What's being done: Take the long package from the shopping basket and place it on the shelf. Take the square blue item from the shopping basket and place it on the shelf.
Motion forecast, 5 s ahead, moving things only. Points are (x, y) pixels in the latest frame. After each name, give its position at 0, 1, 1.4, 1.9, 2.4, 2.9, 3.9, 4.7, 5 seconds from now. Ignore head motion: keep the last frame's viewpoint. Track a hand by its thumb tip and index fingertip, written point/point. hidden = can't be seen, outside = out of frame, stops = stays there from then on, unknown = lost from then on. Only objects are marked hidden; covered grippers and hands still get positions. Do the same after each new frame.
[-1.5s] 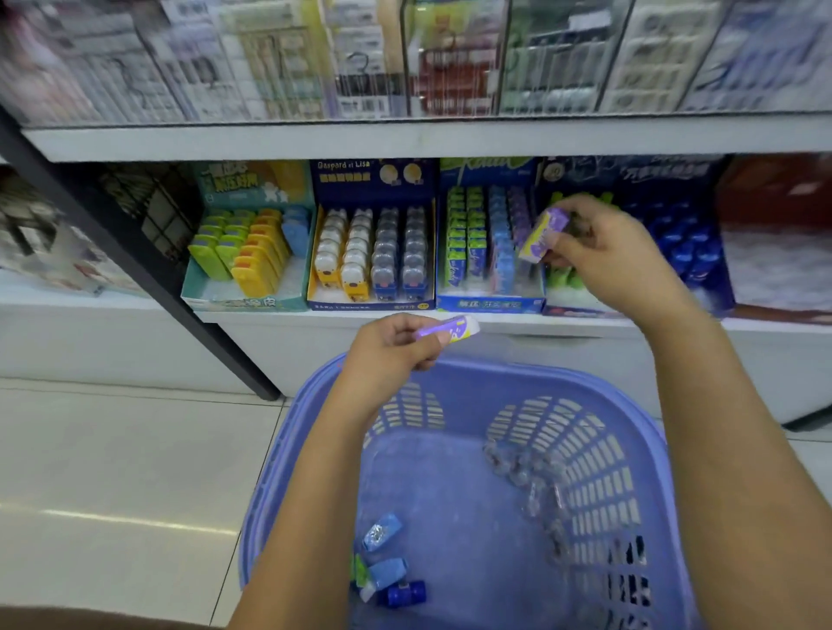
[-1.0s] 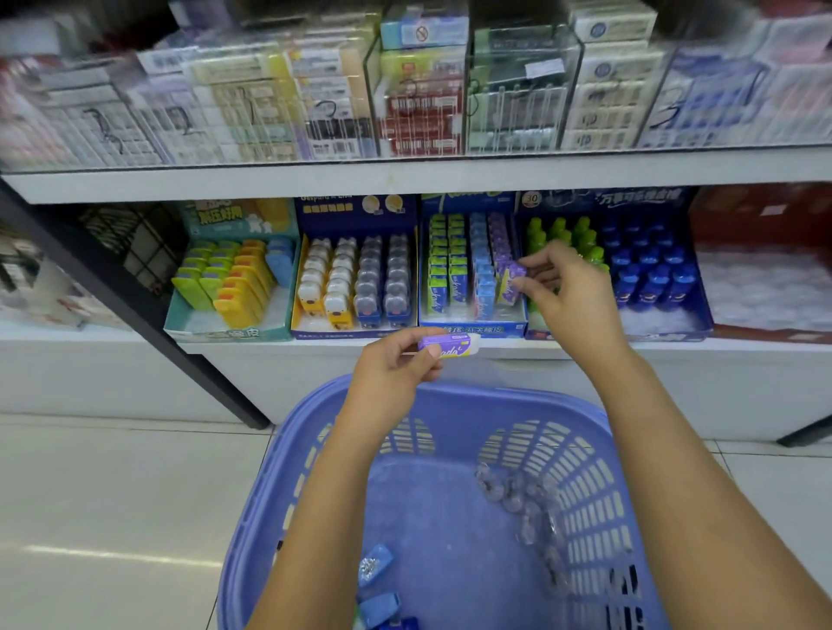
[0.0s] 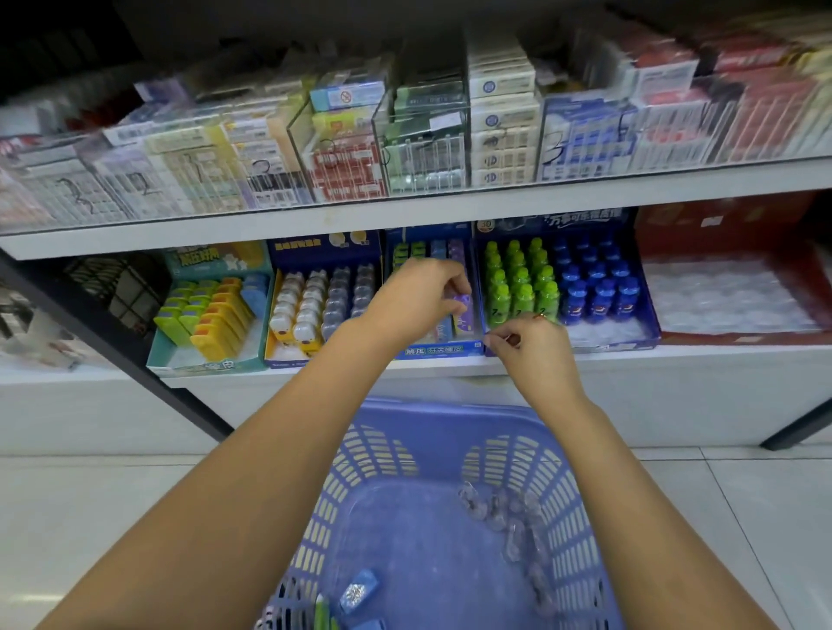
square light blue eraser: (369, 626) (369, 626) (369, 626) outside (410, 511) (386, 326) (252, 310) (248, 310) (246, 310)
square light blue eraser: (358, 591) (358, 591) (358, 591) (364, 540) (370, 489) (340, 389) (208, 394) (194, 329) (235, 321)
left hand: (463, 305)/(464, 292) (446, 341)/(445, 328) (350, 599)/(343, 587) (359, 568)/(353, 577) (383, 485)/(385, 481) (370, 361)/(388, 366) (209, 376)/(231, 375) (198, 348)/(196, 333) (237, 370)/(231, 345)
right hand: (489, 335)/(487, 342) (451, 357)/(470, 360) (395, 611)/(391, 592) outside/(373, 612) (411, 515)/(394, 499) (379, 314)/(381, 305) (254, 295)/(267, 293) (210, 320)/(197, 305) (244, 314)/(238, 295)

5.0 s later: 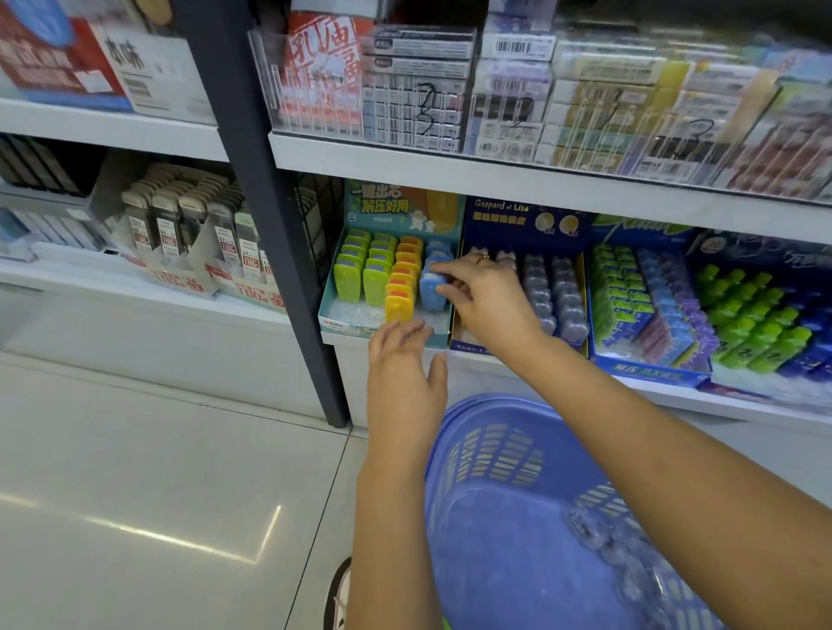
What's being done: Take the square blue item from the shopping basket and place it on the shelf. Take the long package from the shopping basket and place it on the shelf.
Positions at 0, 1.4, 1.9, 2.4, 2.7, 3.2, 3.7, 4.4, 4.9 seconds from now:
long green and blue eraser package: outside outside outside (502, 568) (555, 483) (677, 392) (656, 325) (646, 331) (646, 331)
long green and blue eraser package: (437, 626) (437, 626) (455, 584) (472, 546) (506, 471) (587, 398) (582, 380) (629, 326) (617, 335)
left hand: (436, 345)/(425, 315) (468, 563)/(455, 551) unknown
right hand: (441, 284)/(433, 261) (498, 590)/(488, 556) outside/(464, 628) (506, 584)/(497, 587) (552, 468)/(540, 476) (671, 388)/(680, 364) (660, 317)/(663, 304) (647, 391)/(638, 369) (648, 409)/(650, 368)

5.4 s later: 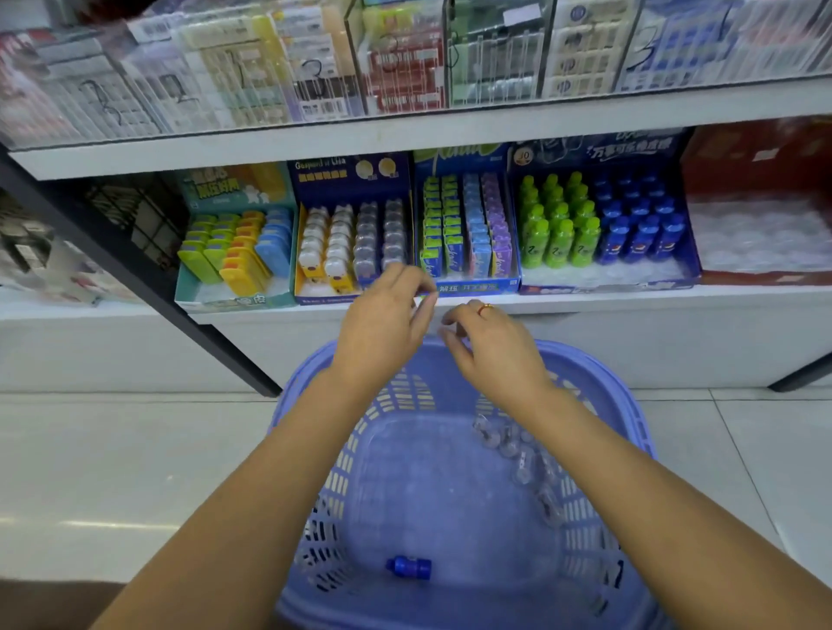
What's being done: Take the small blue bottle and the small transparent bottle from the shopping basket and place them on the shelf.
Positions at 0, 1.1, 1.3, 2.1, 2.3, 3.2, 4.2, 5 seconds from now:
small blue bottle: (410, 568) (425, 533) (439, 467) (446, 288) (516, 262) (623, 255) (622, 263) (622, 263)
small transparent bottle: hidden (516, 457) (501, 453) (514, 306) (557, 296) (737, 256) (769, 185) (688, 190)
left hand: (433, 291)/(429, 284) (430, 541)/(408, 538) (448, 472)/(438, 472) (438, 307)/(451, 274) (504, 272)/(510, 234) (629, 248)/(620, 232) (785, 172)/(769, 164) (704, 179)/(701, 171)
right hand: (446, 327)/(450, 319) (502, 486)/(514, 437) (469, 454)/(475, 452) (468, 294)/(469, 292) (529, 280)/(523, 277) (757, 241)/(753, 235) (810, 213)/(806, 202) (752, 254)/(780, 233)

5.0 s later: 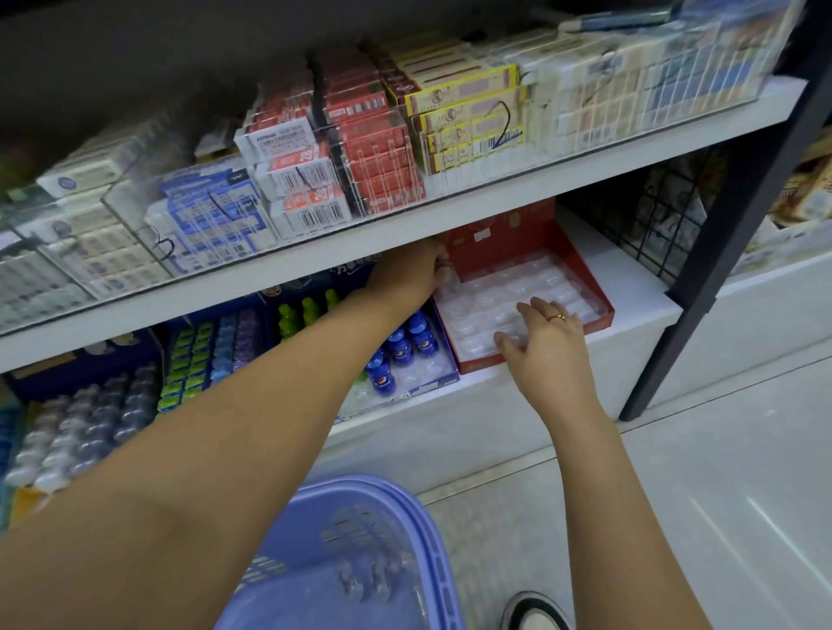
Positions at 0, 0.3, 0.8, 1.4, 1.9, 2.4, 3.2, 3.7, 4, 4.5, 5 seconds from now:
small transparent bottle: (351, 582) (351, 582) (351, 582) (342, 571) (311, 595) (352, 439) (450, 274) hidden hidden hidden hidden
small transparent bottle: hidden hidden hidden (410, 579) (309, 573) (465, 365) (500, 258) (480, 265) (483, 270) (478, 268) (472, 272)
left hand: (444, 268)/(444, 259) (455, 267)/(457, 259) (321, 579)/(326, 582) (345, 597)/(354, 564) (326, 593)/(325, 592) (343, 436)/(377, 421) (450, 277)/(459, 252) (453, 284)/(457, 265) (448, 284)/(452, 267) (453, 288)/(453, 283) (453, 301)/(455, 291)
right hand: (502, 330)/(523, 300) (497, 335)/(517, 300) (323, 581)/(336, 557) (412, 598)/(421, 578) (298, 580)/(288, 560) (486, 321)/(444, 354) (483, 260)/(496, 252) (487, 258)/(486, 256) (483, 246)/(490, 261) (480, 242)/(490, 244) (462, 259)/(473, 260)

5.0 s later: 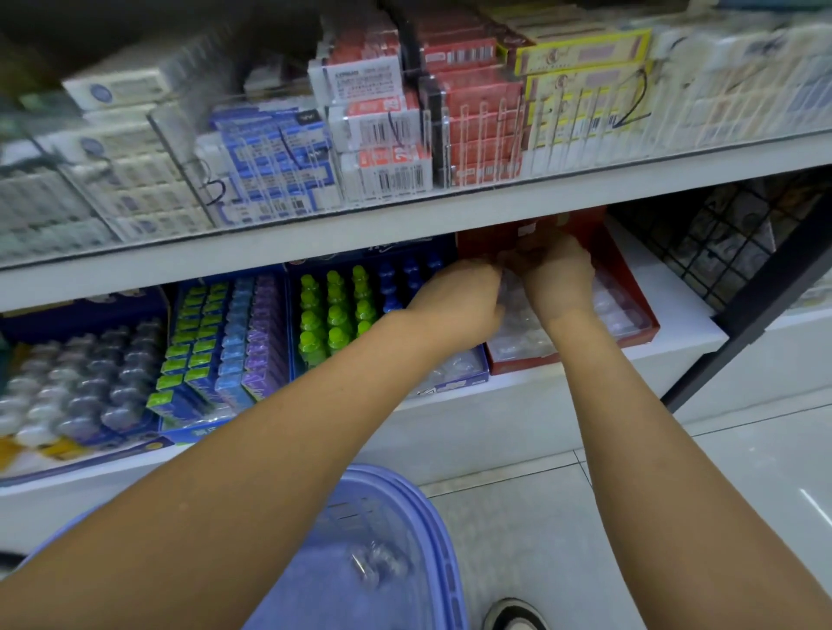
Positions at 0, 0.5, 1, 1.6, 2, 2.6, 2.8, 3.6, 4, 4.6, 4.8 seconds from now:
small transparent bottle: outside outside outside (240, 598) (210, 543) (375, 381) (452, 333) (503, 290) (508, 291) (502, 299) (505, 304)
small transparent bottle: (365, 568) (365, 568) (365, 568) (350, 571) (242, 553) (494, 307) (536, 264) (527, 283) stops
left hand: (493, 296)/(495, 285) (367, 539)/(383, 525) outside (264, 573)/(255, 589) (226, 490)/(253, 530) (381, 354)/(399, 364) (468, 321)/(465, 313) (512, 304)/(502, 275) (513, 305)/(504, 275) (508, 307)/(502, 284) (502, 306)/(501, 279)
right hand: (502, 251)/(512, 254) (385, 341)/(407, 358) (354, 561)/(361, 547) (354, 574)/(360, 559) (255, 545)/(243, 525) (487, 322)/(495, 283) (541, 274)/(551, 242) (546, 287)/(526, 261) (544, 286)/(529, 259) (544, 285)/(529, 262) (540, 290)/(526, 262)

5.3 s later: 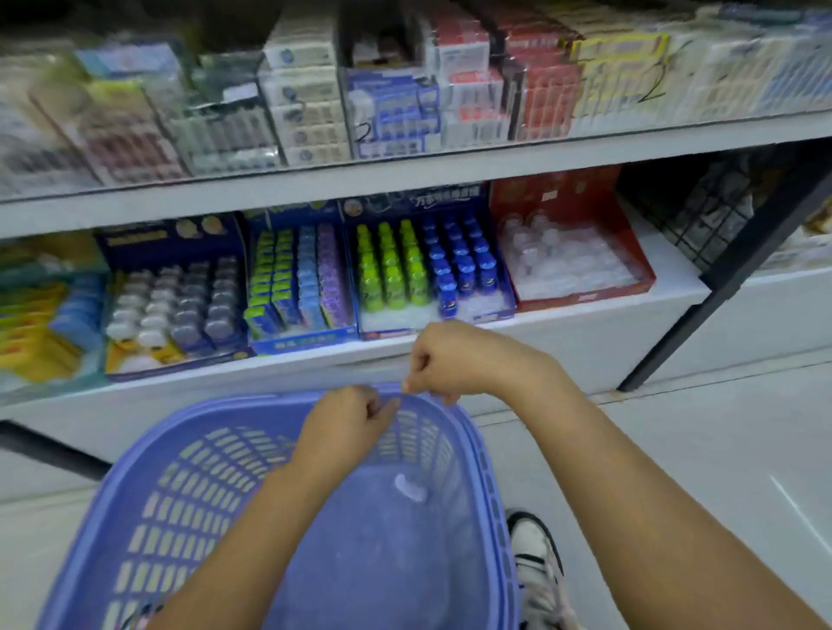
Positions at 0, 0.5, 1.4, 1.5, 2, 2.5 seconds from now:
small transparent bottle: (410, 487) (398, 486) (424, 332) (464, 308) (589, 225) (559, 255)
left hand: (393, 400)/(371, 428) (329, 570)/(330, 543) (413, 342)/(425, 345) (456, 320)/(464, 314) (553, 327)/(558, 274) (555, 340)/(555, 275)
right hand: (404, 385)/(423, 390) (399, 496)/(396, 477) (422, 343)/(422, 312) (467, 306)/(469, 290) (599, 209)/(616, 209) (551, 255)/(563, 242)

